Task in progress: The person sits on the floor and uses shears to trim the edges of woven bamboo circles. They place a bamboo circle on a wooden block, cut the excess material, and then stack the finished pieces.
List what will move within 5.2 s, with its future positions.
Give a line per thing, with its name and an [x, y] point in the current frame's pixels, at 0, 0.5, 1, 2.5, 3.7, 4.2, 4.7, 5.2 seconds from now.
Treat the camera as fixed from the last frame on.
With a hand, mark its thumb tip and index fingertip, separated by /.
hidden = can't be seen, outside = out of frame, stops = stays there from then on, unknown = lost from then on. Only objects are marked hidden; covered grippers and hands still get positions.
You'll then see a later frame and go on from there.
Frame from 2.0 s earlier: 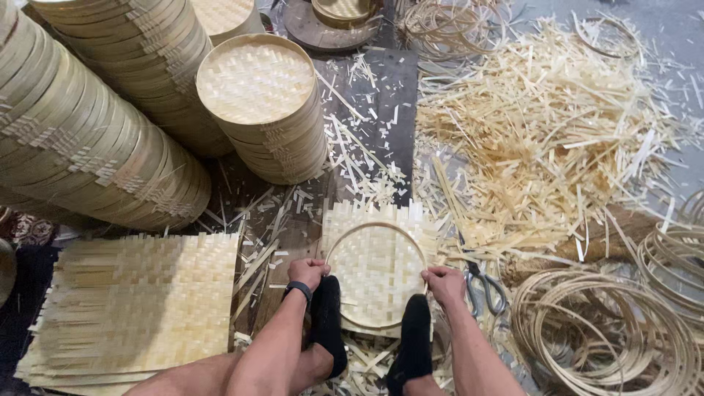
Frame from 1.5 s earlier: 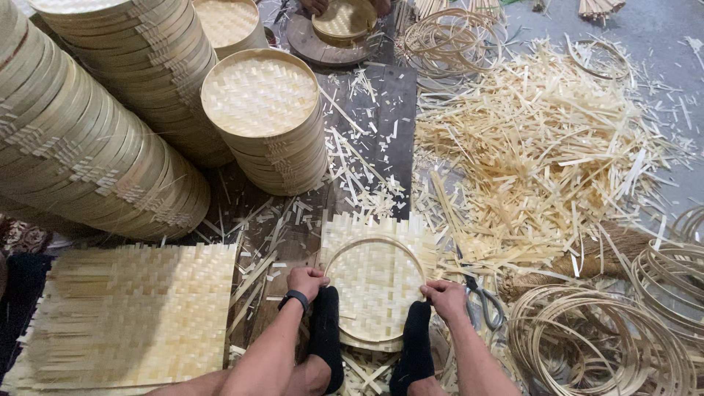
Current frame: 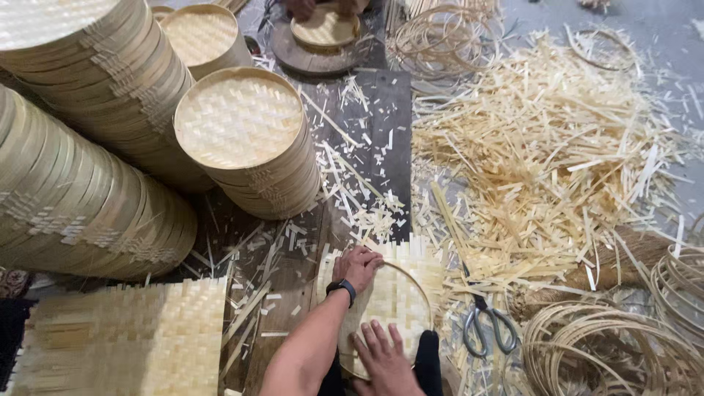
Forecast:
thin bamboo hoop: [383, 319] [384, 316] [384, 317] [384, 321] [369, 327] [371, 320] [379, 319] [378, 327]
woven bamboo mat: [383, 308] [384, 302] [383, 316] [384, 321] [371, 329] [374, 324] [381, 321] [380, 329]
metal shears: [484, 317] [484, 317] [484, 317] [484, 317] [481, 319] [480, 347] [496, 336] [448, 337]
left hand: [382, 260]/[380, 257] [381, 257]/[383, 256] [387, 257]/[376, 269] [354, 257]/[343, 281] [391, 328]/[335, 304] [398, 339]/[363, 283] [400, 339]/[382, 284] [396, 356]/[390, 295]
right hand: [354, 379]/[355, 335] [362, 342]/[365, 316] [400, 265]/[398, 267] [406, 256]/[409, 278] [465, 339]/[488, 327] [469, 363]/[473, 364] [455, 346]/[456, 349] [444, 349]/[462, 345]

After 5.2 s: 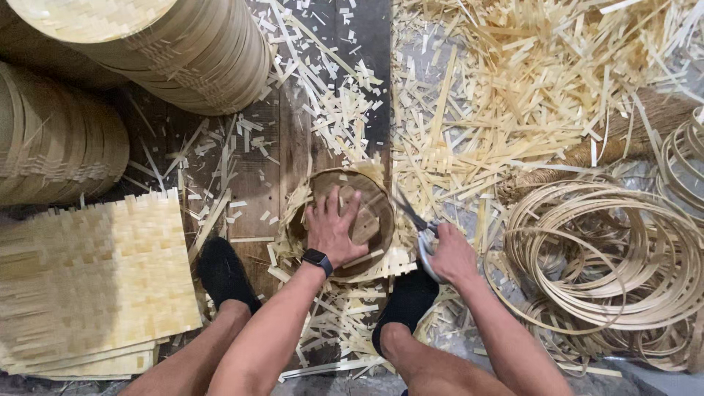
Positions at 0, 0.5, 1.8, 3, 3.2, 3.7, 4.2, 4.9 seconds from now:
metal shears: [421, 228] [403, 211] [411, 205] [414, 201] [431, 215] [413, 214] [402, 206] [400, 203]
round wooden block: [347, 223] [350, 228] [352, 231] [351, 230] [348, 231] [347, 236] [340, 236] [337, 235]
left hand: [365, 249]/[357, 189] [363, 258]/[364, 199] [362, 264]/[351, 196] [370, 252]/[328, 201] [362, 261]/[333, 197] [340, 277]/[352, 200] [370, 258]/[344, 199] [372, 263]/[354, 197]
right hand: [416, 241]/[436, 235] [416, 222]/[439, 212] [422, 214]/[439, 203] [425, 225]/[445, 211] [426, 216]/[436, 203] [419, 228]/[435, 206] [419, 209]/[423, 210] [417, 221]/[427, 208]

